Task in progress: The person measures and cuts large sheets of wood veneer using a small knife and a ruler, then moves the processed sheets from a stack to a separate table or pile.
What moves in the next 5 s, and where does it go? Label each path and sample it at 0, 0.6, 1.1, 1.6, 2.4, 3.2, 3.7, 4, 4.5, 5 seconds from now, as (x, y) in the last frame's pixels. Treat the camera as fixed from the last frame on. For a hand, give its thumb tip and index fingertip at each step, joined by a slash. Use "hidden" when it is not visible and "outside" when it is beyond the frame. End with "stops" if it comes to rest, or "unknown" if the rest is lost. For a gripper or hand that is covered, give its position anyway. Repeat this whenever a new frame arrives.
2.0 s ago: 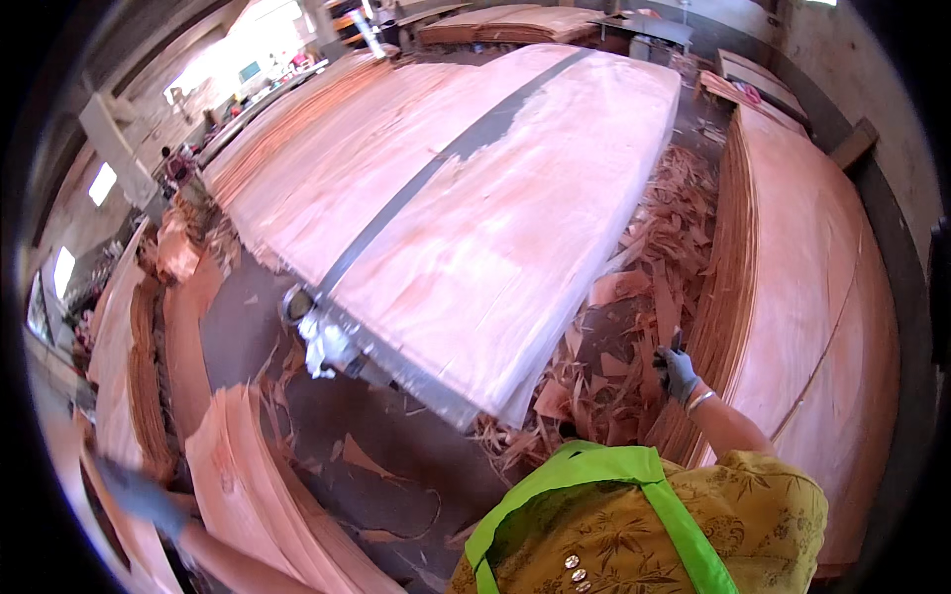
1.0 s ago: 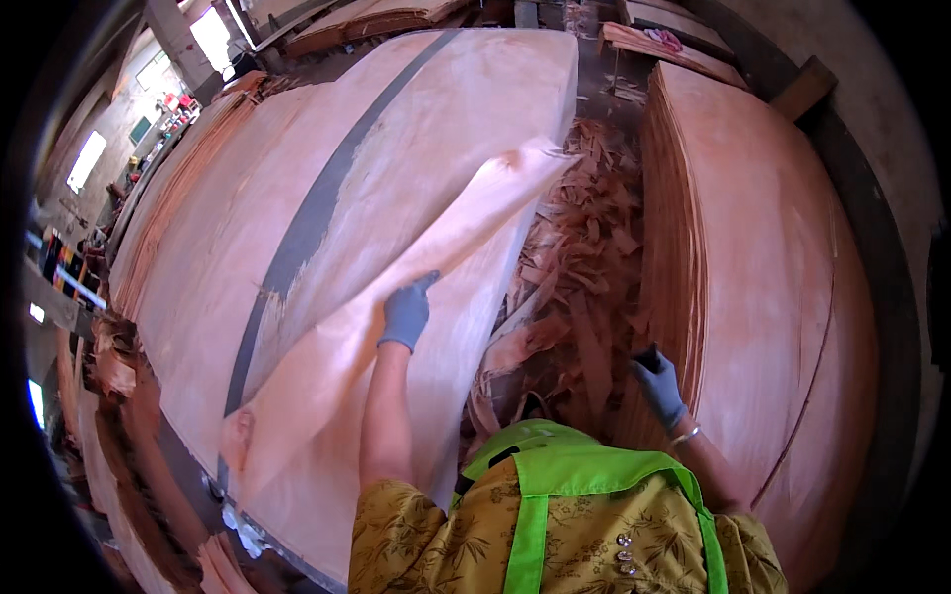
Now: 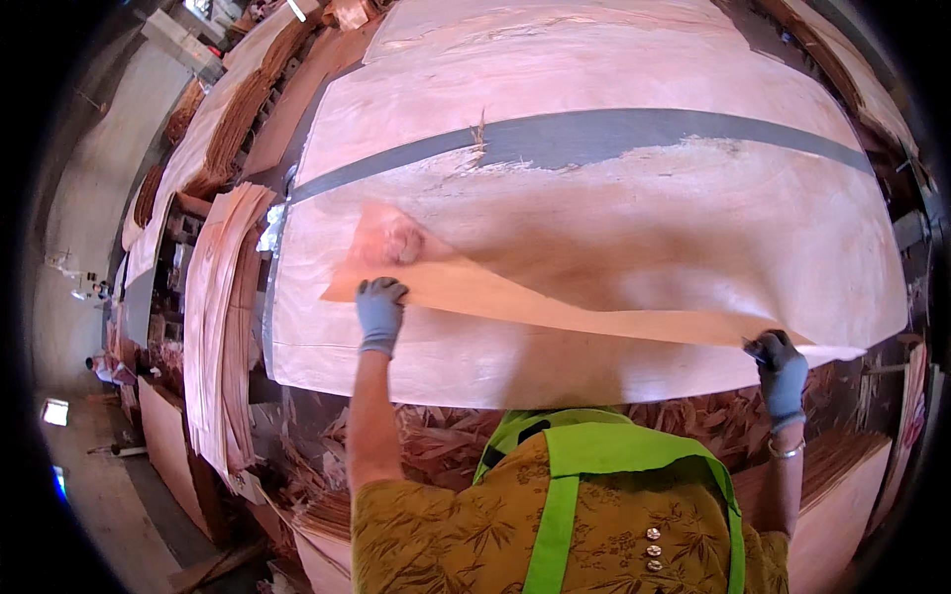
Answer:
small dark knife: (755, 350) (780, 227) (760, 168) (754, 145) (766, 160) (799, 177) (820, 190) (819, 313) (764, 433) (766, 426)
narrow veneer patch strip: (557, 313) (605, 264) (612, 229) (617, 212) (606, 225) (581, 230) (590, 221) (571, 229) stops
large veneer sheet: (580, 260) (580, 260) (580, 260) (580, 260) (580, 260) (580, 260) (580, 260) (580, 260) (580, 260) (693, 313)
left hand: (398, 297)/(405, 292) (402, 234)/(400, 229) (395, 232)/(393, 227) (390, 203)/(385, 199) (391, 206)/(390, 203) (427, 186)/(425, 183) (429, 222)/(412, 205) (457, 262)/(444, 257) (484, 335)/(485, 338) (440, 437)/(442, 443)
right hand: (762, 346)/(764, 344) (788, 236)/(791, 238) (769, 176)/(770, 177) (758, 159)/(760, 155) (771, 166)/(776, 164) (807, 196)/(808, 194) (795, 200)/(793, 197) (813, 314)/(817, 310) (755, 426)/(746, 431) (758, 421)/(751, 429)

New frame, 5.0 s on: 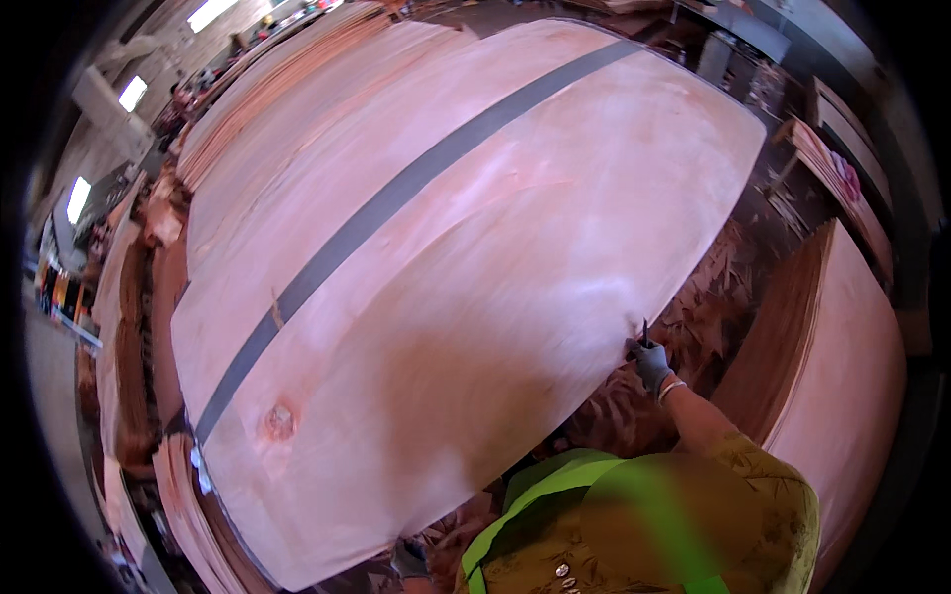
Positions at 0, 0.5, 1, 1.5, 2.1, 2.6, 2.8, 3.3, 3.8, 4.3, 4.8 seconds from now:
small dark knife: (643, 334) (653, 347) (452, 334) (270, 397) (286, 411) (323, 381) (370, 331) (396, 312) (459, 251) (504, 159) (482, 167)
large veneer sheet: (475, 319) (451, 358) (417, 402) stops
left hand: (399, 539)/(404, 542) (389, 508)/(365, 510) (357, 464)/(345, 456) (260, 413)/(258, 410) (258, 416)/(244, 411) (291, 420)/(277, 404) (294, 416)/(281, 398) (380, 330)/(361, 315) (431, 269)/(407, 253) (430, 269)/(411, 248) (430, 270)/(411, 255)
right hand: (631, 338)/(632, 349) (638, 357)/(635, 358) (460, 357)/(452, 347) (278, 401)/(279, 395) (294, 411)/(297, 406) (326, 379)/(324, 376) (368, 333)/(366, 332) (411, 302)/(404, 305) (473, 245)/(465, 245) (506, 159)/(509, 153) (485, 164)/(484, 162)

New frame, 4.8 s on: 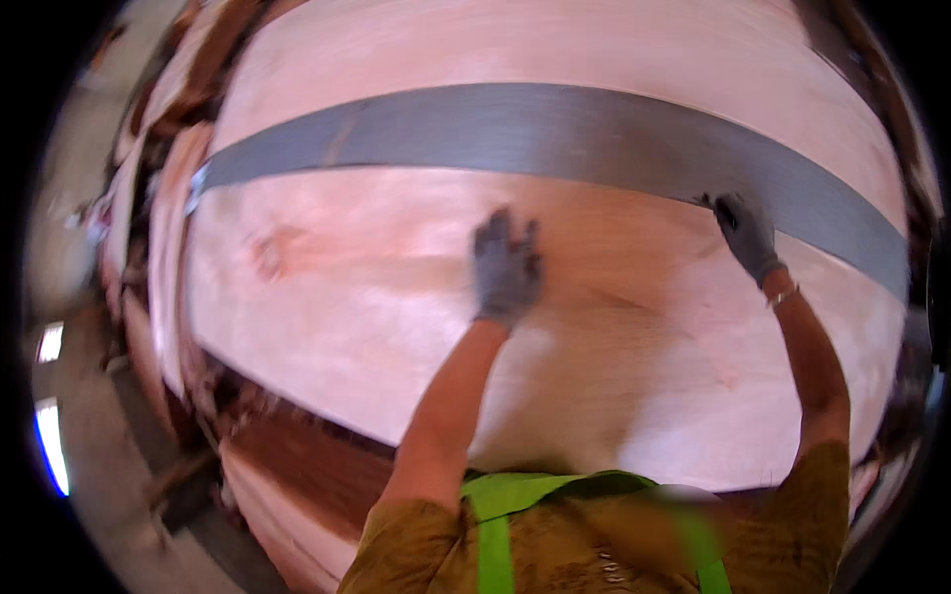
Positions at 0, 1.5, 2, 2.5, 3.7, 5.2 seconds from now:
small dark knife: (710, 203) (621, 196) (589, 196) (239, 47) (163, 236) (216, 288)
knotted veneer offcut: hidden (276, 330) (264, 456) hidden hidden hidden
white tape strip: hidden hidden hidden hidden (150, 230) (218, 288)
left hand: (534, 255)/(531, 218) (196, 365)/(195, 358) (233, 457)/(230, 455) (147, 345)/(135, 340) (58, 224)/(64, 206) (216, 255)/(222, 246)
right hand: (717, 208)/(718, 200) (621, 213)/(626, 207) (600, 220)/(599, 192) (230, 77)/(250, 51) (157, 252)/(166, 255) (209, 292)/(214, 294)

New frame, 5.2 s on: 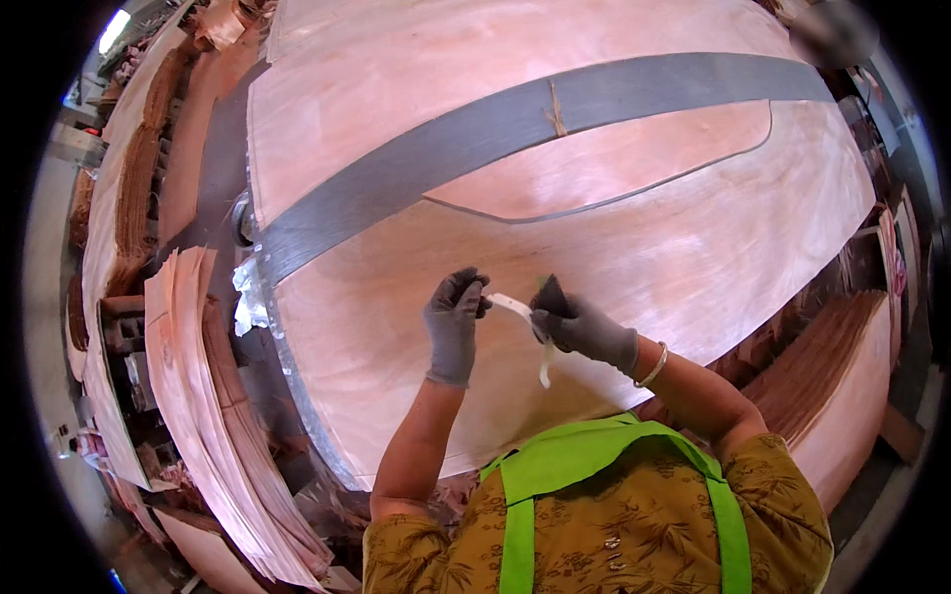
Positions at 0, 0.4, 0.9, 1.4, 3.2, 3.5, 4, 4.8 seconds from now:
small dark knife: (551, 297) (536, 222) (501, 196) (509, 212) (654, 184) (657, 182) (652, 229) (774, 111)
white tape strip: (526, 313) (520, 262) (500, 246) (502, 254) (621, 227) (620, 220) (612, 240) (745, 119)
left hand: (474, 282)/(473, 268) (458, 266)/(462, 251) (451, 216)/(462, 191) (448, 220)/(463, 201) (623, 203)/(633, 176) (623, 206)/(636, 187) (617, 208)/(629, 194) (744, 130)/(747, 118)
right hand: (533, 315)/(535, 319) (506, 242)/(511, 252) (481, 215)/(485, 224) (491, 236)/(495, 241) (635, 194)/(635, 201) (644, 194)/(642, 200) (639, 234)/(634, 241) (768, 119)/(767, 124)

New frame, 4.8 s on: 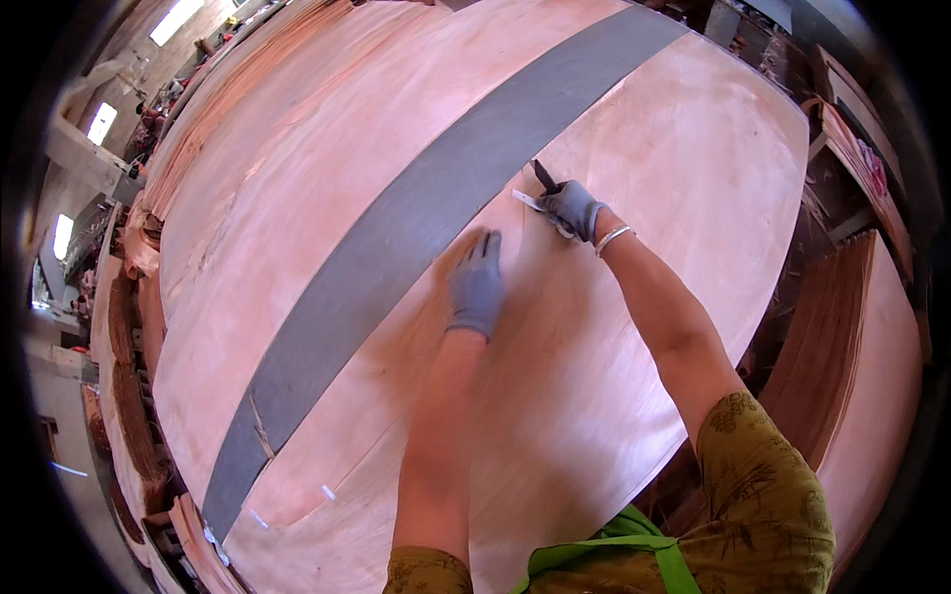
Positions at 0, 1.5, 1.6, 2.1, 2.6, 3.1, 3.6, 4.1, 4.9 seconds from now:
small dark knife: (544, 177) (544, 287) (534, 307) (398, 364) (422, 462) outside (364, 590) outside outside
white tape strip: (532, 203) (536, 283) (527, 283) (501, 262) stops
left hand: (492, 268)/(493, 239) (512, 315)/(515, 282) (500, 322)/(501, 285) outside/(409, 583) outside outside outside outside outside
right hand: (538, 202)/(543, 210) (525, 318)/(527, 313) (514, 336)/(519, 338) (409, 384)/(427, 377) (429, 479)/(441, 470) outside outside outside outside

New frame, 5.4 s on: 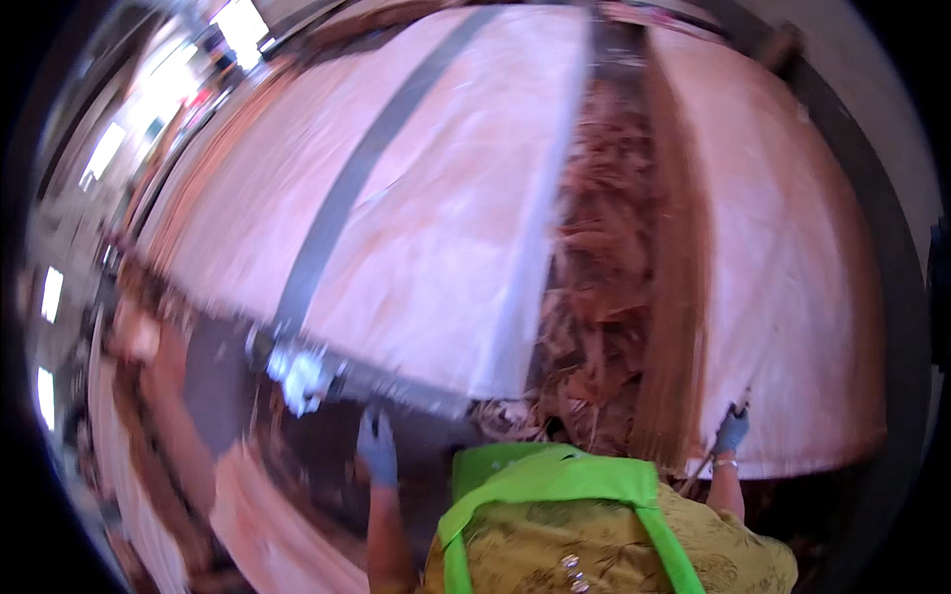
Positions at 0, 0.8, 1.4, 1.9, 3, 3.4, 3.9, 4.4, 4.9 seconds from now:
small dark knife: (741, 404) (655, 369) (458, 313) hidden hidden (469, 327) (538, 326) (562, 343) (718, 425)
large veneer sheet: (453, 215) (459, 216) (455, 192) (474, 179) (488, 214) (519, 207) (552, 194) (581, 221) (633, 253)
long thin bamboo stick: (773, 304) (627, 244) (434, 214) (452, 160) (383, 421) (447, 435) (491, 446) (501, 466) (624, 561)
left hand: (382, 417)/(377, 409) (333, 324)/(322, 326) (321, 330)/(314, 335) (466, 276)/(468, 253) (396, 363)/(404, 360) (459, 424)/(470, 423) (418, 391)/(430, 389) (431, 402)/(442, 400) (483, 445)/(489, 450)
right hand: (734, 405)/(734, 408) (639, 377)/(638, 390) (442, 322)/(446, 325) (424, 424)/(429, 415) (393, 411)/(397, 413) (456, 334)/(471, 344) (507, 332)/(508, 336) (536, 347)/(541, 356) (693, 416)/(680, 420)

